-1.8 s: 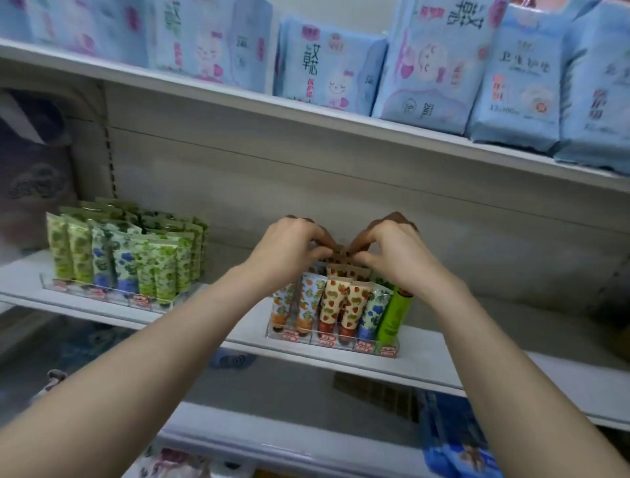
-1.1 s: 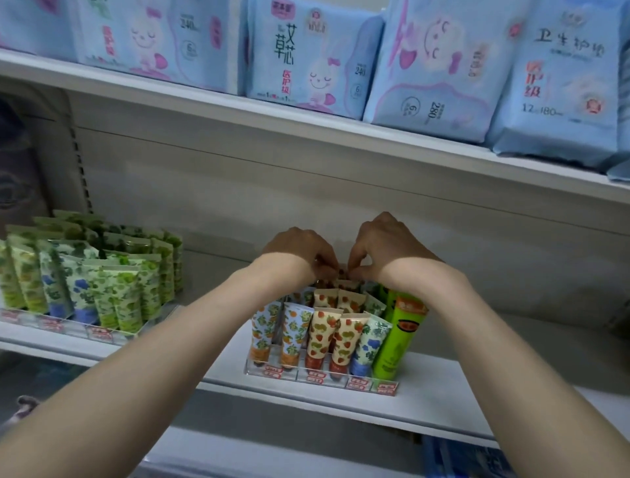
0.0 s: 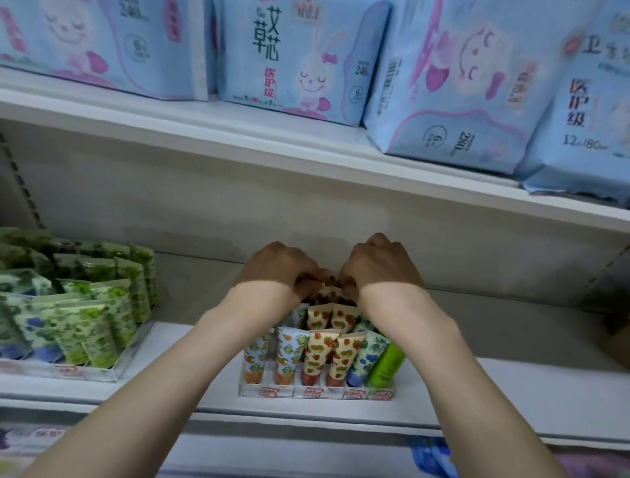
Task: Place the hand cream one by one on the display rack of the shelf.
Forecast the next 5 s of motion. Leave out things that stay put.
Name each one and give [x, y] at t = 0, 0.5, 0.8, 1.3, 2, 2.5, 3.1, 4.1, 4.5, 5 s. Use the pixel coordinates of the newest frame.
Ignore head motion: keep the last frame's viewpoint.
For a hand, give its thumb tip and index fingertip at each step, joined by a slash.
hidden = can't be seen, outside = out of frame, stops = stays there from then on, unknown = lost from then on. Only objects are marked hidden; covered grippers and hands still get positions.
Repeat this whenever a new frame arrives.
left hand: [322, 275]/[332, 269] [261, 285]/[267, 276] [256, 285]/[267, 277] [254, 284]/[267, 277] [250, 286]/[256, 281] [255, 282]/[257, 279] [250, 281]/[254, 280] [272, 329]/[273, 324] [273, 332]/[271, 322] [283, 348]/[275, 328]
right hand: [353, 283]/[343, 277] [306, 294]/[300, 297] [302, 288]/[294, 292] [301, 290]/[297, 299] [307, 272]/[300, 282] [297, 273]/[294, 274] [294, 278]/[289, 282] [277, 328]/[276, 325] [274, 332]/[274, 319] [320, 328]/[319, 318]

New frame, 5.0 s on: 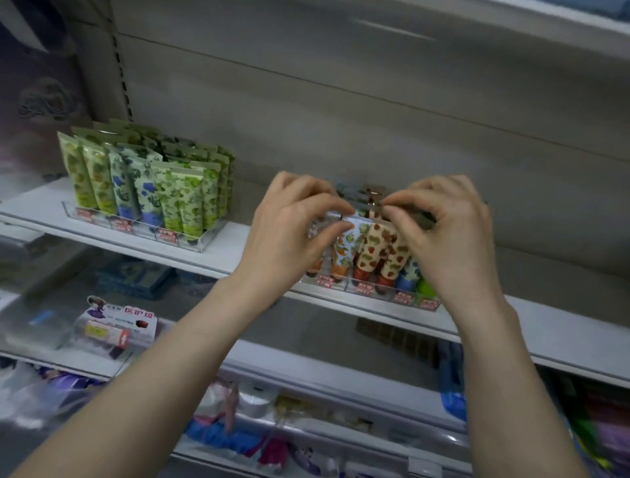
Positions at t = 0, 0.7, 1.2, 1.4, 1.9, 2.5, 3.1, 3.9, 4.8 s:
clear display rack of multicolored hand cream tubes: [372, 254] [378, 252] [381, 254] [380, 253] [408, 256] [408, 256] [408, 256] [385, 254] [376, 251]
left hand: [351, 220]/[345, 205] [338, 288]/[352, 271] [337, 283]/[350, 270] [337, 281]/[347, 271] [403, 234]/[402, 217] [407, 225]/[398, 226] [341, 246]/[286, 196] [316, 257]/[296, 222] [274, 261]/[264, 213]
right hand: [386, 206]/[387, 199] [385, 293]/[388, 281] [383, 296]/[386, 283] [380, 297]/[382, 283] [443, 228]/[448, 211] [431, 242]/[432, 237] [414, 279]/[479, 253] [408, 282]/[445, 257] [390, 280]/[450, 256]

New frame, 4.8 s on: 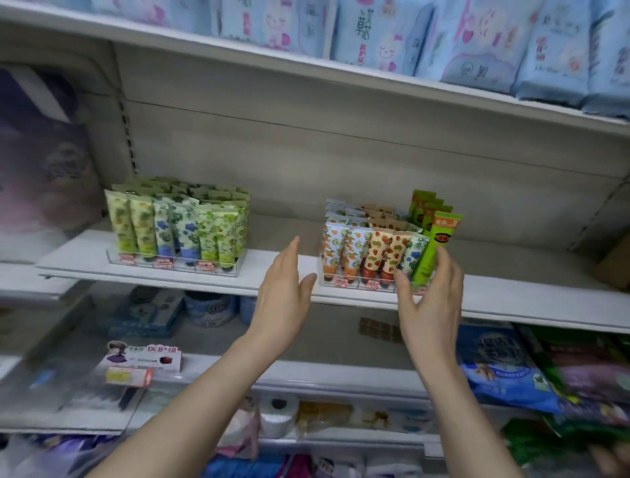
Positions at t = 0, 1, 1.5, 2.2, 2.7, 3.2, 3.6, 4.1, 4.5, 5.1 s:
left hand: [311, 271]/[295, 235] [202, 205]/[201, 204] [199, 201]/[200, 201] [202, 174]/[207, 175] [220, 192]/[225, 192] [207, 180]/[214, 179] [198, 180]/[206, 178] [205, 185]/[213, 186] [201, 185]/[207, 189] [157, 181]/[164, 175]
right hand: [402, 270]/[439, 247] [228, 205]/[226, 205] [231, 206]/[231, 208] [243, 187]/[241, 187] [235, 202]/[236, 201] [243, 186]/[237, 184] [228, 191]/[223, 187] [222, 195]/[221, 194] [221, 194]/[220, 194] [181, 179]/[181, 187]

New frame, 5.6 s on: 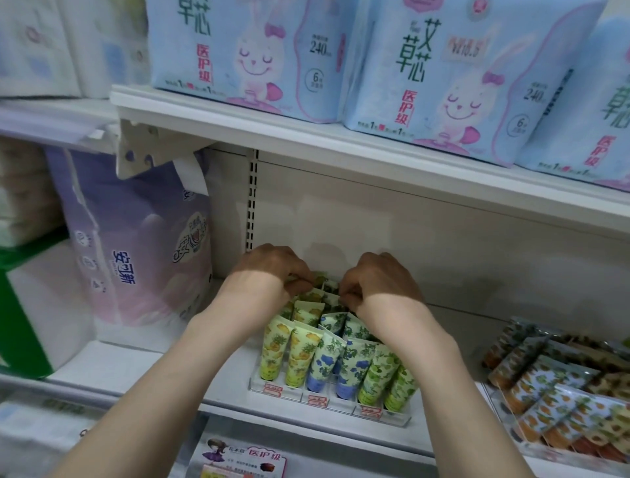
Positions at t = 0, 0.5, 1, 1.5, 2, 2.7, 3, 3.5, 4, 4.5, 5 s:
left hand: [311, 282]/[318, 278] [304, 263]/[310, 261] [290, 265]/[296, 264] [290, 264]/[294, 265] [293, 265]/[297, 263] [350, 280]/[348, 279] [349, 279]/[350, 279] [346, 273]/[350, 272] [328, 319]/[323, 308] [324, 326]/[315, 319] [347, 310]/[340, 304]
right hand: [345, 296]/[337, 297] [346, 268]/[338, 271] [314, 264]/[311, 270] [314, 265]/[313, 272] [316, 265]/[314, 271] [360, 282]/[356, 283] [362, 282]/[357, 285] [358, 279]/[353, 278] [315, 326]/[319, 322] [345, 321]/[346, 314] [358, 318]/[357, 317]

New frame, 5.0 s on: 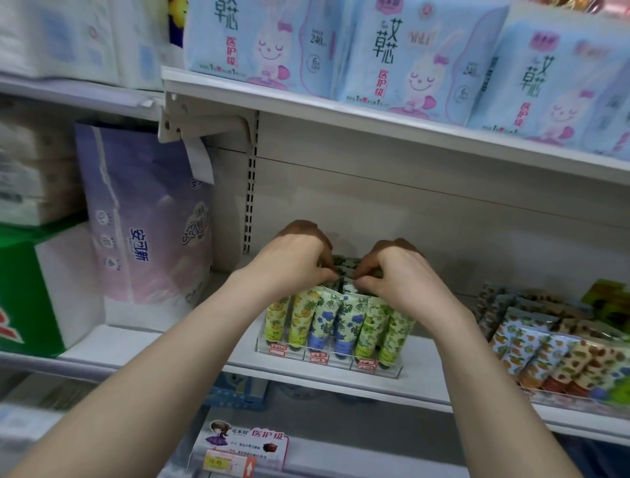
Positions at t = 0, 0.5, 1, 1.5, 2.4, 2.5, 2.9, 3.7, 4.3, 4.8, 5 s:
left hand: [342, 271]/[335, 269] [340, 271]/[338, 271] [351, 296]/[347, 286] [352, 292]/[348, 293] [335, 290]/[330, 280] [328, 299]/[324, 288] [320, 308]/[318, 294] [328, 288]/[328, 287] [337, 288]/[335, 277] [320, 330]/[253, 273] [324, 344]/[250, 285]
right hand: [352, 277]/[351, 278] [354, 277]/[348, 274] [347, 292]/[344, 288] [346, 290]/[349, 291] [365, 291]/[365, 284] [363, 301]/[363, 291] [359, 291]/[359, 280] [357, 279]/[351, 280] [362, 281]/[356, 272] [383, 327]/[431, 286] [377, 341]/[436, 299]

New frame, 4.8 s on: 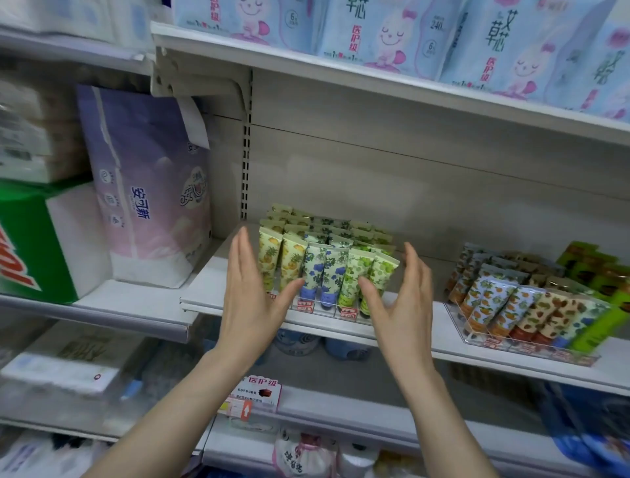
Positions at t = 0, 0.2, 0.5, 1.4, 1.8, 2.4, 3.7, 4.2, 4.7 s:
left hand: [304, 277]/[243, 226] [307, 290]/[242, 237] [311, 296]/[249, 244] [307, 294]/[249, 244] [306, 294]/[250, 245] [319, 236]/[305, 205] [375, 249]/[360, 246] [377, 253]/[361, 246] [379, 258]/[361, 245]
right hand: [361, 276]/[407, 240] [356, 289]/[413, 254] [345, 301]/[387, 274] [363, 299]/[375, 298] [366, 300]/[375, 291] [413, 245]/[410, 234] [404, 228]/[397, 263] [405, 233]/[392, 268] [410, 238]/[384, 240]

